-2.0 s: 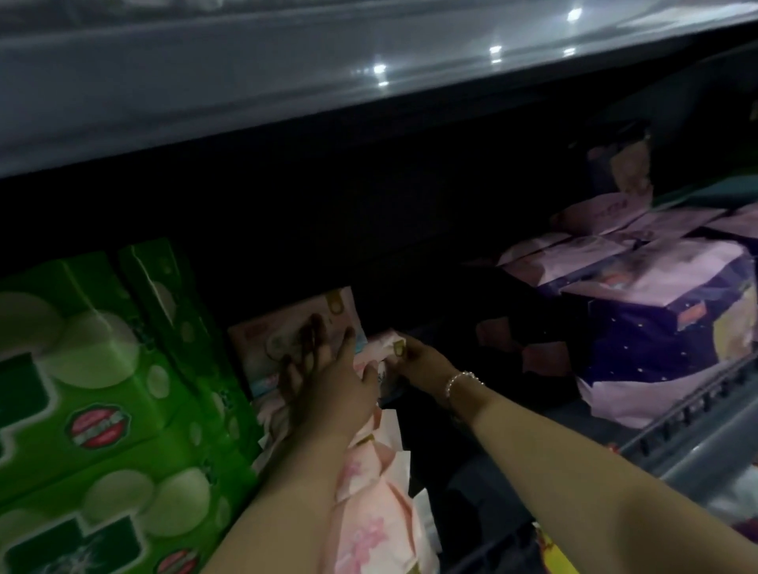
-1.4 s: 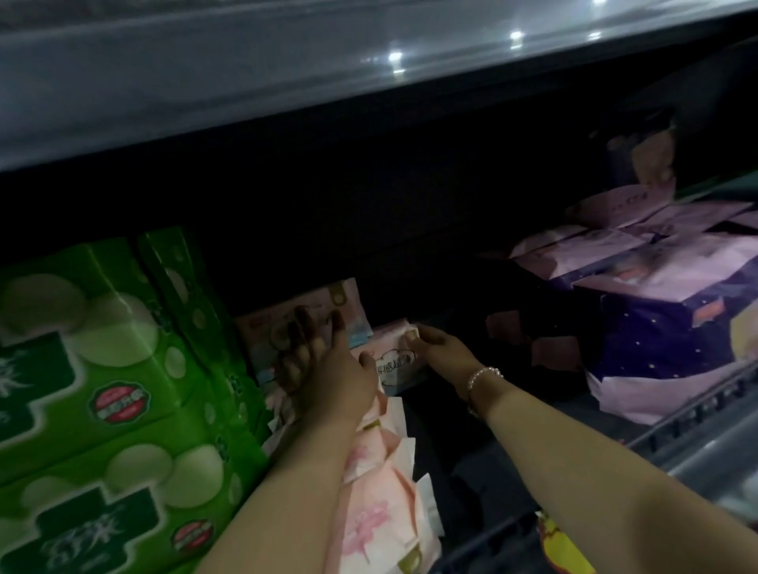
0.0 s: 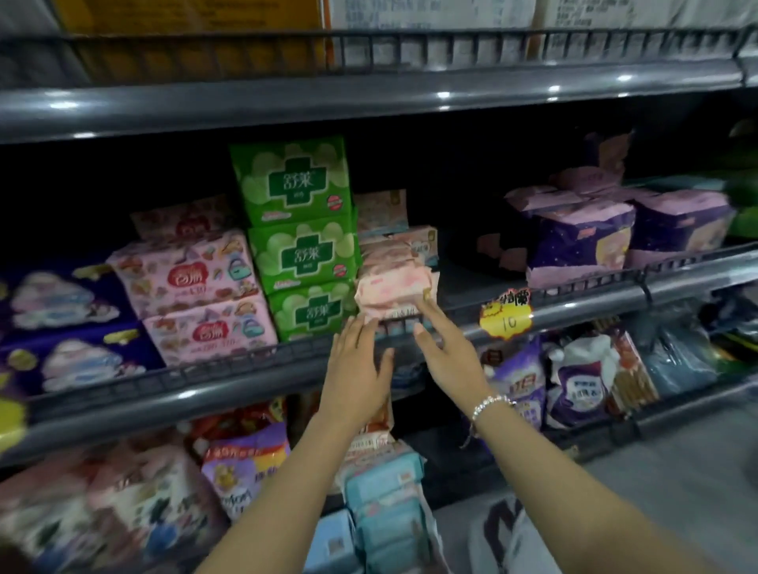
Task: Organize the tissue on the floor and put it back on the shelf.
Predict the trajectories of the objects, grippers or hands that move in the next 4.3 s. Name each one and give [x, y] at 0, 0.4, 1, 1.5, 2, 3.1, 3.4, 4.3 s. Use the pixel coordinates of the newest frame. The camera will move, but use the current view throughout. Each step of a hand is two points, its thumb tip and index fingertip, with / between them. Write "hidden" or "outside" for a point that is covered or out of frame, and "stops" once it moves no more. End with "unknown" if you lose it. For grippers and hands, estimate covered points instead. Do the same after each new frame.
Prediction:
pink and blue tissue pack: [384, 473] [384, 473] [384, 473] [383, 476] [399, 465] [464, 485] [470, 459] [547, 279]
pink and blue tissue pack: [390, 518] [390, 518] [390, 518] [390, 518] [390, 518] [375, 483] [371, 469] [477, 222]
left hand: [388, 344]/[374, 311] [357, 511]/[346, 486] outside/[297, 572] [361, 502]/[338, 480] [369, 471]/[361, 470] [381, 491]/[350, 457] [341, 461]/[335, 441] [469, 216]/[443, 214]
right hand: [415, 325]/[413, 298] [397, 508]/[394, 478] outside [406, 494]/[420, 478] [428, 456]/[438, 464] [499, 482]/[509, 488] [511, 460]/[519, 460] [583, 274]/[600, 277]

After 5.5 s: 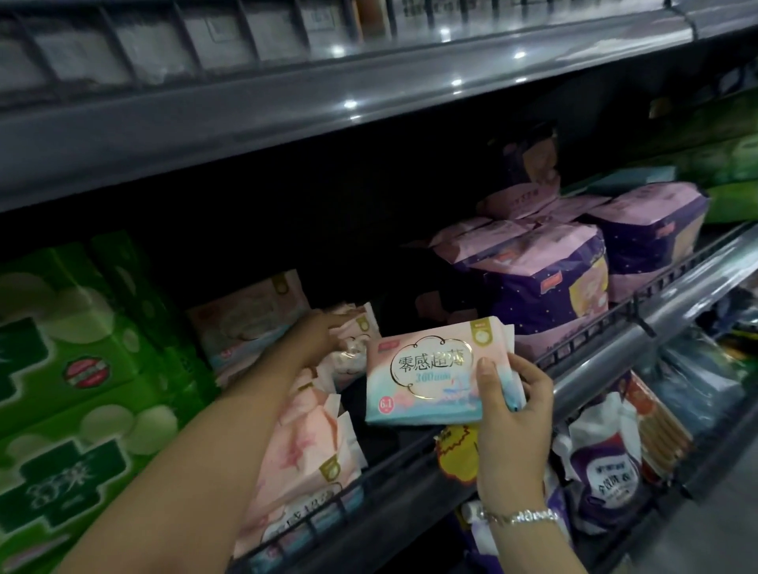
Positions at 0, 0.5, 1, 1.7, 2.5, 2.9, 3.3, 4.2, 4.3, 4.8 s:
pink and blue tissue pack: [441, 373] [429, 373] [396, 342] [285, 313] [258, 329] stops
left hand: [346, 344]/[352, 314] [352, 301]/[353, 299] [400, 336]/[399, 300] [259, 316]/[247, 275] [265, 520]/[260, 453] outside outside outside outside outside
right hand: [485, 358]/[505, 358] [478, 361]/[493, 356] [457, 350]/[461, 319] [332, 432]/[322, 395] [364, 562]/[349, 518] outside outside outside outside outside

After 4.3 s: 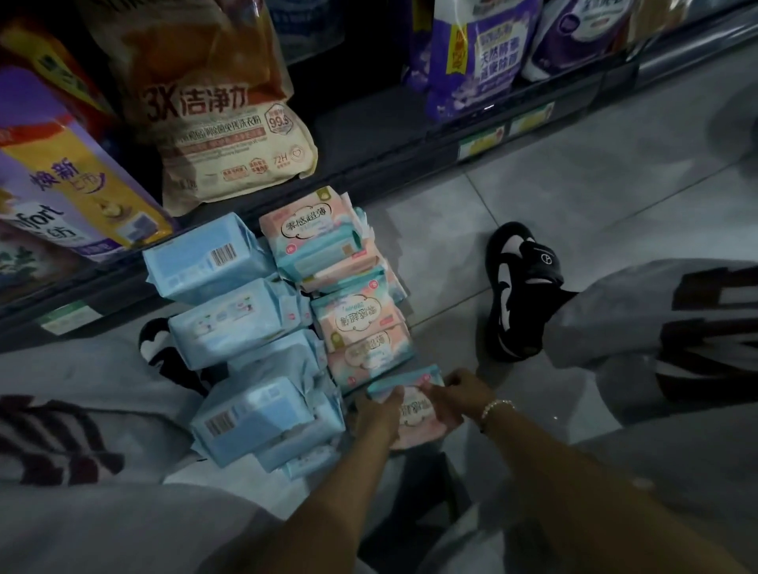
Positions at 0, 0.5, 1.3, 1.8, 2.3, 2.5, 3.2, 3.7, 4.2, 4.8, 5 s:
pink and blue tissue pack: [410, 408] [417, 387] [423, 16] hidden hidden hidden hidden hidden hidden hidden hidden
left hand: [398, 377]/[373, 392] [410, 368]/[366, 381] outside/[356, 56] unknown
right hand: [417, 381]/[440, 387] [428, 361]/[439, 371] [454, 43]/[432, 39] unknown

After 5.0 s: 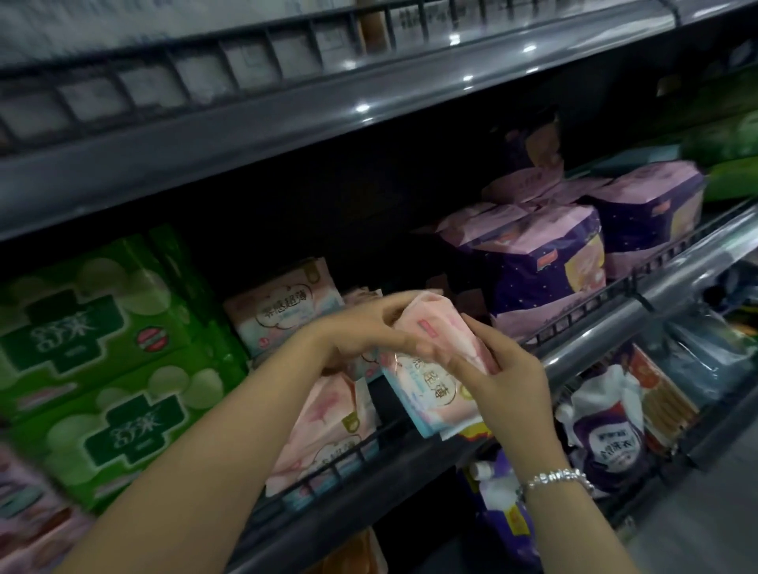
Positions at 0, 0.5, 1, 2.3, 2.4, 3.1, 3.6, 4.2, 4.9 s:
pink and blue tissue pack: [436, 365] [402, 351] [399, 357] [390, 384] stops
left hand: [434, 349]/[444, 296] [397, 336]/[377, 289] [411, 361]/[407, 300] outside outside outside outside outside outside
right hand: [435, 356]/[456, 314] [427, 360]/[437, 323] [416, 389]/[421, 353] outside outside outside outside outside outside

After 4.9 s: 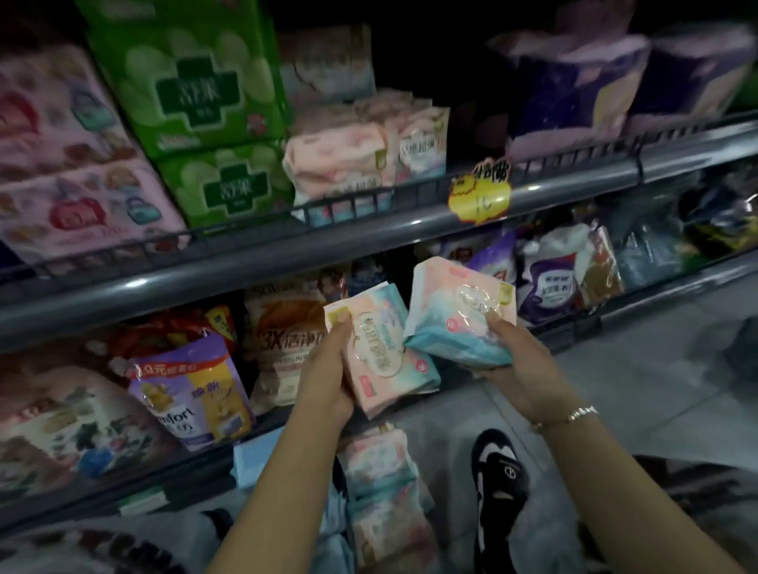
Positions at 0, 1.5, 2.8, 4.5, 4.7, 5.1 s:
pink and blue tissue pack: [462, 314] [530, 131] [440, 142] [424, 179] [428, 172] [426, 146]
pink and blue tissue pack: [381, 348] [414, 172] [404, 115] stops
left hand: [354, 317]/[365, 322] [444, 143]/[449, 110] [433, 165]/[456, 77] unknown
right hand: [480, 311]/[470, 314] [555, 125]/[563, 125] [448, 151]/[460, 137] [437, 122]/[429, 127] [441, 112]/[431, 125] [456, 136]/[445, 124]

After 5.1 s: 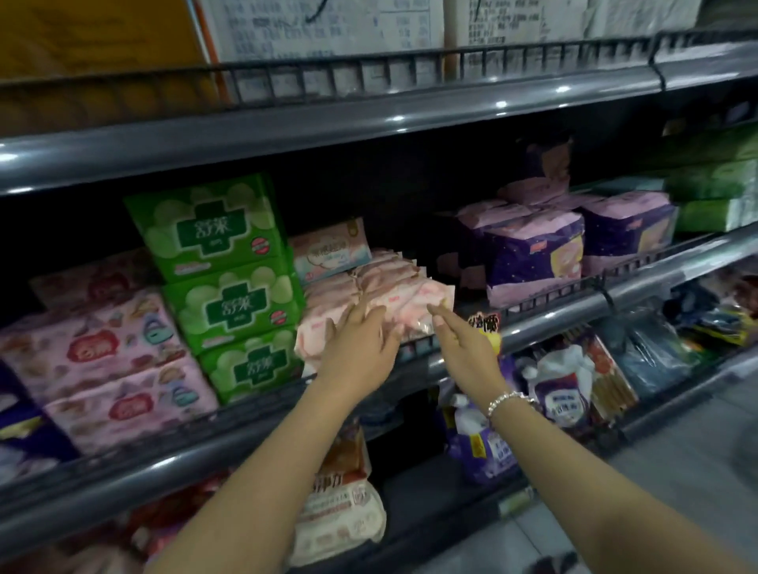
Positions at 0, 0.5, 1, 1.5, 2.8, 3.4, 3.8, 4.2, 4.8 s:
pink and blue tissue pack: hidden outside outside outside outside [467, 514] [396, 539] [327, 538] [319, 548]
pink and blue tissue pack: hidden hidden hidden outside [439, 551] [349, 549] [319, 571] outside hidden
left hand: [395, 324]/[385, 306] [353, 551]/[347, 519] outside outside [435, 560]/outside [311, 522]/[340, 526] [315, 556]/[301, 512] outside/[284, 498] outside/[311, 508]
right hand: [437, 318]/[428, 304] [388, 541]/[378, 515] outside outside [464, 556]/outside [475, 484]/[479, 464] [399, 500]/[417, 475] [343, 515]/[332, 475] outside/[338, 494]

